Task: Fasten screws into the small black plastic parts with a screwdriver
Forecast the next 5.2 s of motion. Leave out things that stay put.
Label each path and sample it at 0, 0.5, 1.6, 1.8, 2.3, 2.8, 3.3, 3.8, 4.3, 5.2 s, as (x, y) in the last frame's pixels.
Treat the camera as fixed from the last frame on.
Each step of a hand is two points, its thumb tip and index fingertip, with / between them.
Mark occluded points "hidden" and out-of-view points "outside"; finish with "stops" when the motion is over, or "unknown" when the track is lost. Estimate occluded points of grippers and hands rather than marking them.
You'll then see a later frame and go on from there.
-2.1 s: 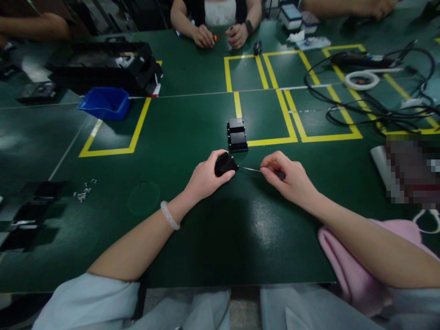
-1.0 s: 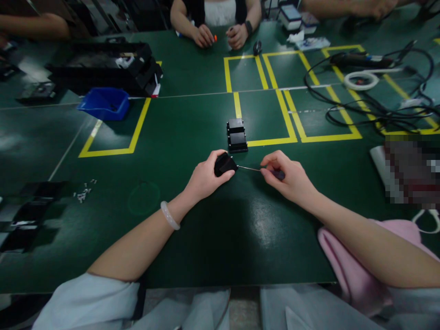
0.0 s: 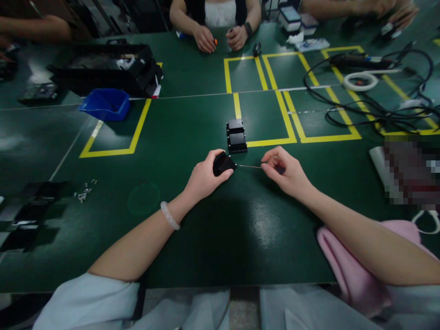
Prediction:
right hand: (262, 166)/(264, 164) (261, 165)/(263, 164) (260, 172)/(262, 168) (260, 172)/(262, 170) (257, 175)/(262, 177) (258, 175)/(259, 174) stops

